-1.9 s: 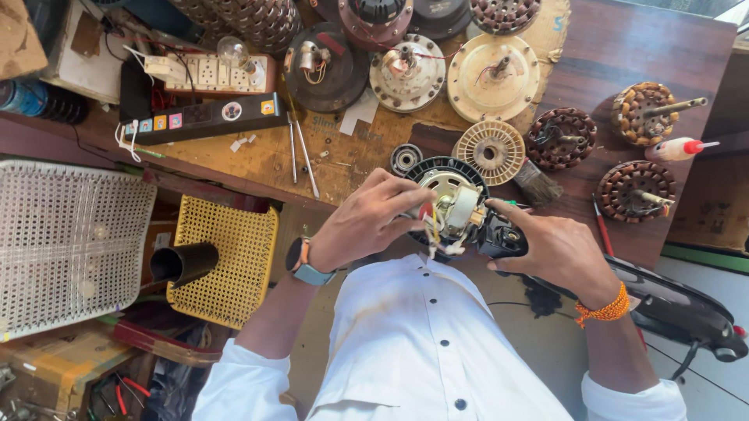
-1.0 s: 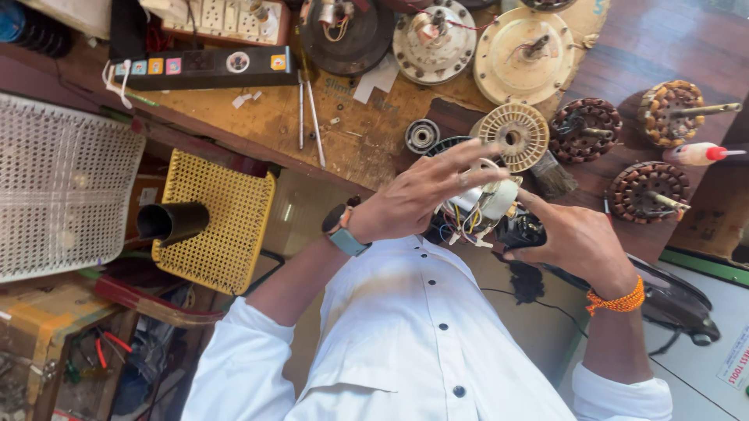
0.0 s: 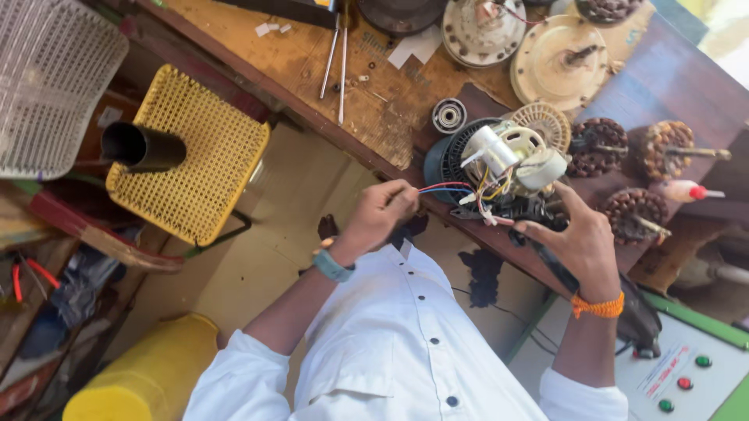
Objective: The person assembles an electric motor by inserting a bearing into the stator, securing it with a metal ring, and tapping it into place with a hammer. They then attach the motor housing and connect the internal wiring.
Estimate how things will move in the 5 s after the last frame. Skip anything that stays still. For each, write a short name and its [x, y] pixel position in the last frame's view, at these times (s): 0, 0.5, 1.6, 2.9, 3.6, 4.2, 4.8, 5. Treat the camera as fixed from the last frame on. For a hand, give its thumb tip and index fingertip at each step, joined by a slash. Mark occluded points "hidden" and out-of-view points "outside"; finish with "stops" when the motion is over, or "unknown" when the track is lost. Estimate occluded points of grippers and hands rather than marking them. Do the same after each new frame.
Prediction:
red wire: [442, 185] [416, 209] [611, 141] hidden [594, 88] [431, 129] [449, 154] [449, 154]
blue wire: [445, 191] [425, 206] [571, 131] hidden [580, 106] [575, 145] [576, 171] [579, 181]
left hand: [417, 197]/[416, 210] [392, 215]/[373, 198] [671, 101]/[691, 67] [626, 76]/[623, 55] [546, 68]/[562, 54] [368, 106]/[375, 100] [391, 132]/[398, 130] [443, 141]/[450, 131]
right hand: [518, 226]/[551, 182] [517, 218]/[551, 193] [650, 114]/[624, 87] [593, 82]/[595, 79] [614, 76]/[610, 73] [661, 110]/[656, 103] [673, 155]/[663, 151] [668, 171]/[657, 167]

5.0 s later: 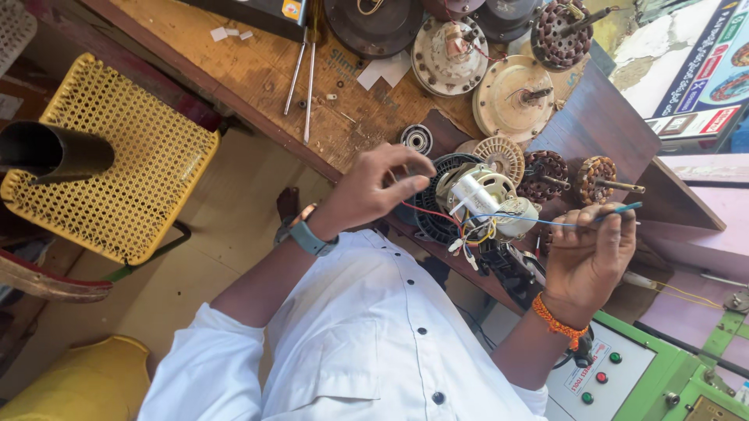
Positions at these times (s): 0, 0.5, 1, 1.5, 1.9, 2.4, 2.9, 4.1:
blue wire: [542, 221] [523, 236] [520, 242] [522, 241] [521, 239] [526, 237] [525, 234] [526, 231]
left hand: [424, 182]/[428, 170] [462, 222]/[476, 178] [456, 227]/[472, 179] [455, 227]/[473, 179] [449, 222]/[468, 182] [437, 215]/[464, 179] [449, 208]/[471, 181] [445, 222]/[473, 173]
right hand: [616, 220]/[607, 215] [580, 234]/[575, 229] [568, 230]/[565, 222] [570, 225]/[568, 219] [575, 228]/[573, 221] [581, 228]/[574, 223] [576, 224]/[577, 215] [575, 215]/[573, 207]

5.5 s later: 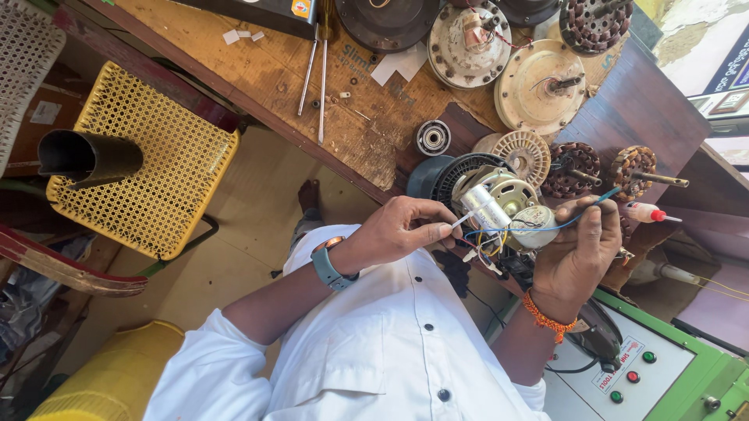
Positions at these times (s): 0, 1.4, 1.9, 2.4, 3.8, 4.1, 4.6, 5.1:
black cylindrical vented motor cover: [90, 157] [8, 165] [66, 142] [279, 103] [394, 128] [387, 99] [393, 82] [403, 61]
blue wire: [544, 229] hidden hidden [538, 220] [534, 214] [534, 213] [530, 213] [537, 216]
left hand: [448, 231]/[458, 231] [112, 175]/[113, 174] [97, 159]/[86, 153] [319, 162]/[317, 162] [388, 108]/[387, 89] [341, 77]/[350, 66] [350, 75]/[368, 60] [374, 79]/[389, 79]
right hand: [596, 212]/[597, 204] [428, 72]/[434, 74] [535, 157]/[537, 160] [598, 183]/[593, 182] [601, 195]/[594, 196] [598, 200]/[584, 205] [588, 199]/[581, 202] [595, 200]/[591, 200]

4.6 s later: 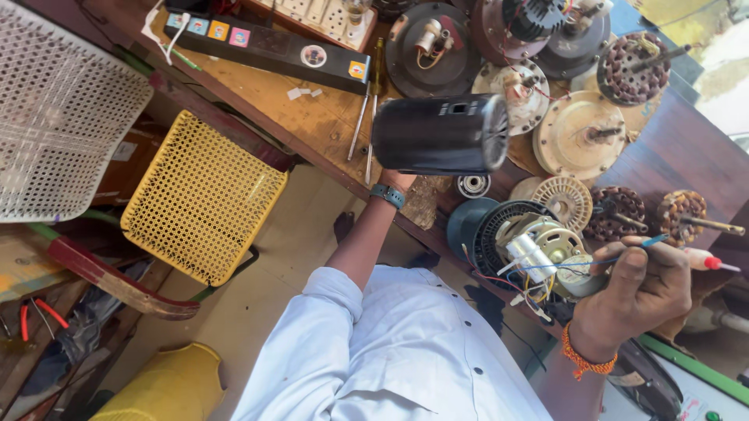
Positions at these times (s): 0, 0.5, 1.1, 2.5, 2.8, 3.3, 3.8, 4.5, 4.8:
black cylindrical vented motor cover: [439, 134] [448, 116] [436, 141] [455, 178] stops
red wire: [497, 278] [497, 278] [497, 278] [483, 264] [479, 270] [529, 254] [528, 221] [530, 230] hidden
blue wire: [577, 263] [583, 265] [583, 257] [594, 265] [607, 265] [528, 257] [541, 217] [532, 222] [549, 220]
small black rubber grommet: hidden hidden hidden hidden hidden hidden hidden [524, 221] [407, 181]
left hand: [395, 124]/[413, 110] [417, 127]/[431, 127] [391, 154]/[398, 154] [450, 273]/[457, 267] [426, 268]/[443, 254] [523, 262]/[581, 223] [512, 215]/[521, 195] [532, 231]/[541, 208] [437, 170]/[437, 157]
right hand: [637, 253]/[629, 254] [644, 252]/[639, 251] [648, 252]/[635, 246] [684, 244]/[665, 243] [671, 256]/[646, 251] [547, 229]/[539, 221] [550, 230]/[535, 224] [528, 220]/[534, 206] [566, 220]/[560, 212]

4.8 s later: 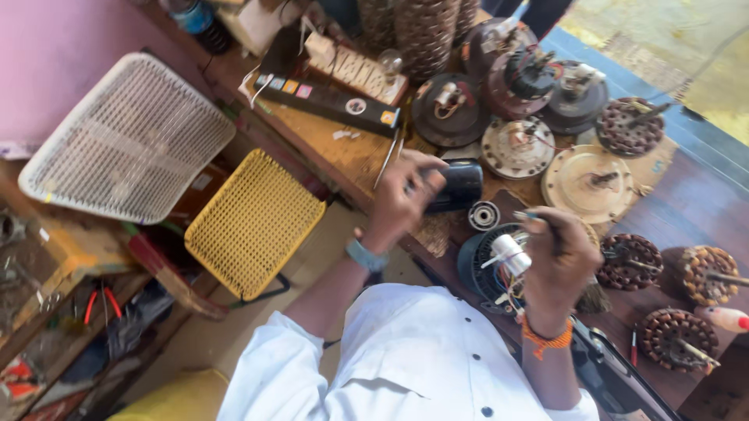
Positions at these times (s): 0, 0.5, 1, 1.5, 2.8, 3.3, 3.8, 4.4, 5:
black cylindrical vented motor cover: [452, 185] [452, 185] [452, 185] [435, 181] [623, 234] [705, 259] [737, 261] [586, 252] [668, 236]
blue wire: [522, 218] [529, 211] [535, 206] [531, 206] hidden hidden hidden hidden hidden
small black rubber grommet: [410, 187] hidden hidden hidden hidden hidden hidden [363, 151] [363, 151]
left hand: [433, 178]/[435, 169] [388, 154]/[377, 144] [393, 152]/[391, 145] [452, 197]/[490, 168] [440, 151]/[474, 96] [455, 216]/[497, 151] [499, 209]/[517, 147] [474, 225]/[494, 191] [488, 173]/[488, 169]
right hand: [534, 216]/[532, 212] [553, 218]/[555, 215] [539, 217]/[540, 209] [535, 214]/[534, 206] [489, 228]/[491, 199] [469, 224]/[475, 194] [470, 224]/[479, 193] [475, 223]/[486, 192] [488, 230]/[498, 195]

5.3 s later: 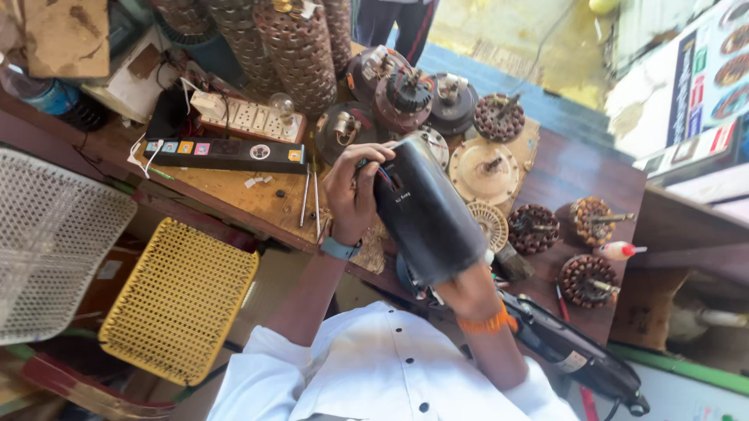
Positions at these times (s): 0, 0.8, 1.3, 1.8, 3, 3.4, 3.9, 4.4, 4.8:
fan motor assembly with black arm: [421, 281] [421, 281] [421, 281] [421, 281] [400, 262] [413, 268] [420, 267] [468, 230] [476, 248]
black cylindrical vented motor cover: [428, 213] [415, 212] [498, 233] [510, 283] [453, 251] [469, 257] [470, 261] [454, 260] [438, 263]
red wire: hidden [377, 163] [417, 166] hidden [401, 239] [401, 239] [401, 239] [401, 239] hidden
blue wire: hidden [385, 182] hidden hidden [390, 221] [390, 221] [390, 221] [390, 221] [380, 217]
left hand: [374, 157]/[378, 156] [363, 115]/[382, 117] [414, 130]/[436, 127] [451, 194]/[479, 189] [424, 290]/[440, 227] [418, 286]/[437, 220] [423, 289]/[439, 217] [410, 277]/[415, 231] [390, 246]/[365, 215]
right hand: [427, 261]/[430, 221] [463, 208]/[431, 165] [503, 295]/[607, 218] [489, 309]/[545, 271] [463, 303]/[535, 241] [491, 306]/[500, 281] [514, 298]/[510, 284] [504, 349]/[508, 270] [503, 344]/[505, 290]

